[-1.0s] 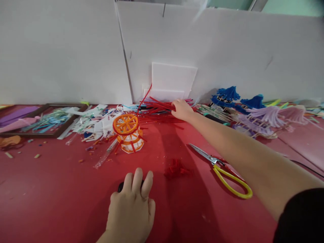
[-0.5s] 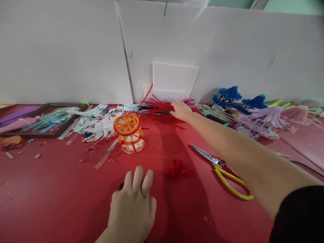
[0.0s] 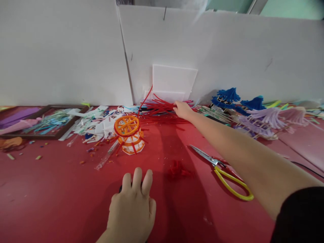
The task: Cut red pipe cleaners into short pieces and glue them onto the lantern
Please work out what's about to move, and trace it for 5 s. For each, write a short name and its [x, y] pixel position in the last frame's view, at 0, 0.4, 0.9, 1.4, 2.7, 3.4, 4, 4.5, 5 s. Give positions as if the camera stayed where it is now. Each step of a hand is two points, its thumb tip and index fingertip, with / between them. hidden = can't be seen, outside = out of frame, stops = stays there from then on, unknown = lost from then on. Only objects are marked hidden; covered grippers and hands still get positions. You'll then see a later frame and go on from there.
bunch of long red pipe cleaners: [172, 102] [175, 98] [189, 126] [198, 138] [164, 142] [164, 143] [172, 148] [183, 150] [233, 145]
left hand: [143, 192]/[149, 171] [149, 185]/[155, 167] [148, 158]/[152, 159] [196, 162]/[189, 171] [167, 149]/[172, 155] [169, 150]/[170, 156] [183, 158]/[183, 165] [189, 169]/[190, 176] [174, 152]/[188, 168]

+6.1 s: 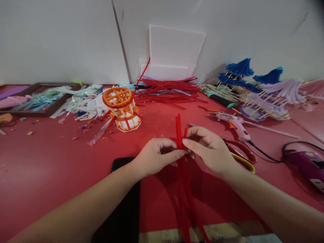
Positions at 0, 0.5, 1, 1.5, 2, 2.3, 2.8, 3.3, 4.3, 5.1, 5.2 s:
bunch of long red pipe cleaners: [184, 180] [182, 179] [180, 178] [171, 180] [171, 179] [162, 178] [163, 179] [166, 181] [161, 189] [151, 193] [152, 193]
left hand: [186, 153]/[182, 159] [182, 141]/[175, 149] [175, 136]/[175, 144] [177, 137]/[176, 145] [180, 139]/[178, 146] [182, 140]/[175, 148] [185, 142]/[180, 151] [183, 145]/[179, 154] [180, 143]/[187, 153] [179, 142]/[182, 155] [178, 140]/[179, 154]
right hand: [181, 140]/[185, 140] [181, 141]/[184, 144] [179, 144]/[177, 131] [182, 137]/[183, 132] [179, 140]/[183, 141] [182, 134]/[182, 132] [183, 137]/[182, 131] [190, 128]/[191, 129] [181, 138]/[180, 135] [180, 141]/[177, 140] [181, 138]/[176, 134]

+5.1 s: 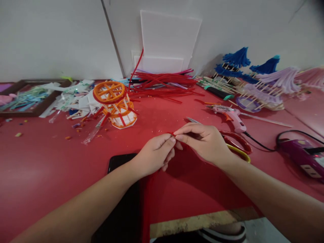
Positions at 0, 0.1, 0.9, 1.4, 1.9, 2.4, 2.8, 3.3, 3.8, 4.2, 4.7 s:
left hand: [176, 137]/[179, 149] [174, 134]/[176, 148] [175, 132]/[176, 146] [172, 130]/[172, 145] [173, 133]/[176, 148] [174, 132]/[174, 148] [174, 131]/[172, 147] [173, 130]/[172, 147] [173, 131]/[171, 147] [175, 134]/[174, 149] [179, 138]/[177, 153]
right hand: [176, 136]/[173, 135] [178, 132]/[173, 128] [178, 137]/[172, 130] [180, 140]/[172, 130] [181, 138]/[172, 131] [180, 139]/[172, 129] [180, 146]/[172, 122] [177, 150]/[169, 124] [180, 150]/[170, 122] [182, 136]/[172, 131] [180, 140]/[176, 136]

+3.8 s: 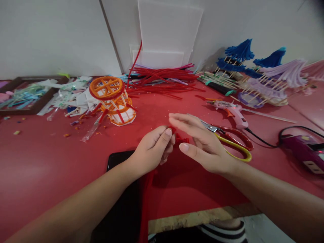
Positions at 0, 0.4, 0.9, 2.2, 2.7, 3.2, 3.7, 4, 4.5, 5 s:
bunch of long red pipe cleaners: [147, 185] [147, 186] [144, 187] [147, 181] [193, 92] [168, 90] [163, 85] [158, 76] [139, 78] [156, 86]
left hand: [173, 127]/[170, 144] [174, 130]/[173, 146] [178, 134]/[177, 150] [177, 131]/[182, 149] [170, 122]/[172, 126] [176, 128]/[174, 130] [178, 133]/[174, 140] [177, 132]/[171, 139] [170, 122]/[159, 129] [174, 125]/[163, 132]
right hand: [179, 147]/[169, 118] [181, 133]/[171, 127] [179, 136]/[175, 132] [185, 131]/[184, 134] [190, 114]/[194, 115] [178, 131]/[178, 135] [173, 140]/[173, 144] [173, 138]/[172, 144] [183, 124]/[177, 119] [180, 136]/[176, 139]

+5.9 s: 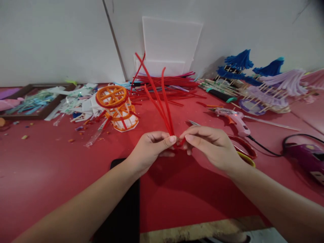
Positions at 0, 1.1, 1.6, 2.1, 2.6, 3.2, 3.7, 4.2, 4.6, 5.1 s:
bunch of long red pipe cleaners: [162, 105] [169, 102] [157, 95] [157, 106] [159, 100] [163, 111] [162, 110] [161, 112] [160, 115] [158, 116]
short red pipe cleaner piece: [183, 142] [177, 144] [177, 141] [178, 137] [175, 139] [177, 139] [177, 137] [177, 140] stops
left hand: [179, 138]/[175, 144] [181, 141]/[173, 146] [178, 139]/[175, 149] [180, 138]/[165, 127] [176, 135]/[174, 128] [178, 137]/[176, 130] [178, 138]/[176, 130] [179, 138]/[175, 131] [179, 138]/[155, 110] [178, 136]/[153, 111]
right hand: [183, 137]/[180, 140] [179, 141]/[181, 137] [174, 146]/[172, 153] [179, 142]/[180, 149] [175, 146]/[175, 145] [178, 149]/[173, 148] [182, 146]/[174, 148] [174, 149]/[175, 135] [174, 146]/[172, 135] [178, 144]/[170, 134]

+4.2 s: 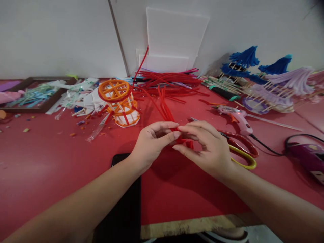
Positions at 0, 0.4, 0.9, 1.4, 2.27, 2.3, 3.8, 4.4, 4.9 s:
bunch of long red pipe cleaners: [164, 107] [163, 110] [161, 111] [161, 112] [159, 111] [158, 111] [164, 97] [171, 80] [179, 86]
left hand: [182, 134]/[178, 127] [181, 134]/[157, 106] [181, 132]/[155, 107] [182, 134]/[155, 107] [181, 132]/[156, 107] [181, 132]/[157, 107] [181, 134]/[157, 104] [182, 135]/[170, 106] [179, 136]/[180, 115]
right hand: [176, 144]/[177, 131] [177, 141]/[174, 131] [180, 140]/[172, 130] [179, 142]/[173, 133] [181, 140]/[177, 140] [181, 140]/[177, 140] [174, 140]/[178, 146] [177, 141]/[181, 148] [177, 143]/[180, 149]

